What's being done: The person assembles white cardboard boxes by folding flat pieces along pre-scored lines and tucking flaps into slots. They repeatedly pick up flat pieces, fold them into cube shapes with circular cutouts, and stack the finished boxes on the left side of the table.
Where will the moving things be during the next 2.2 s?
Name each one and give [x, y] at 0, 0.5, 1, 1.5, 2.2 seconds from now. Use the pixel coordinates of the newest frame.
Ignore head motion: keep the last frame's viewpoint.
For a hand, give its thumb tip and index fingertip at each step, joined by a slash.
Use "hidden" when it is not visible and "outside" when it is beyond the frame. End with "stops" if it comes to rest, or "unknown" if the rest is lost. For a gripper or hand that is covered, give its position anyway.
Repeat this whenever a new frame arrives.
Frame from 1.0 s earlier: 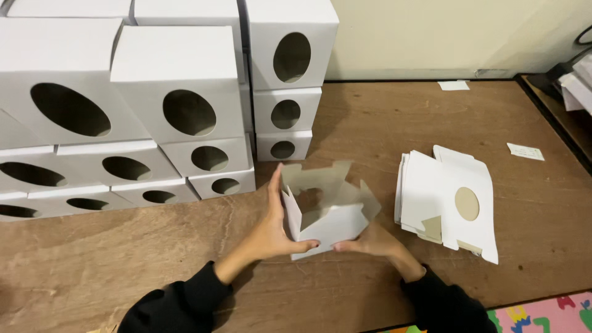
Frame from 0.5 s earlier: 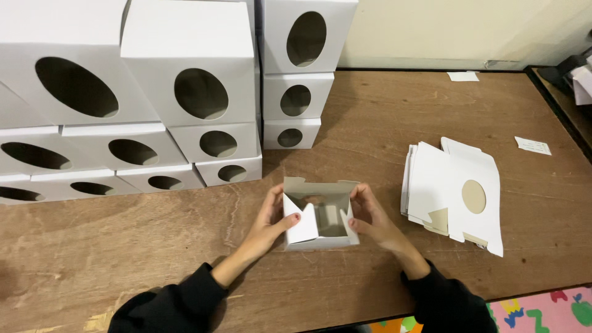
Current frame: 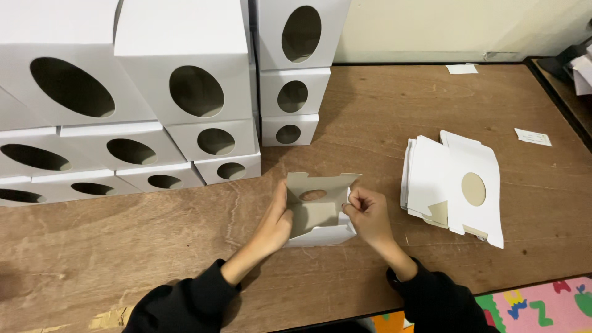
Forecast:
left hand: [291, 216]/[297, 178] [289, 197]/[284, 214] [293, 228]/[283, 246] [288, 248]/[276, 264] [261, 173]/[277, 166]
right hand: [345, 209]/[359, 214] [349, 195]/[355, 213] [347, 220]/[360, 237] [346, 234]/[370, 241] [375, 171]/[363, 165]

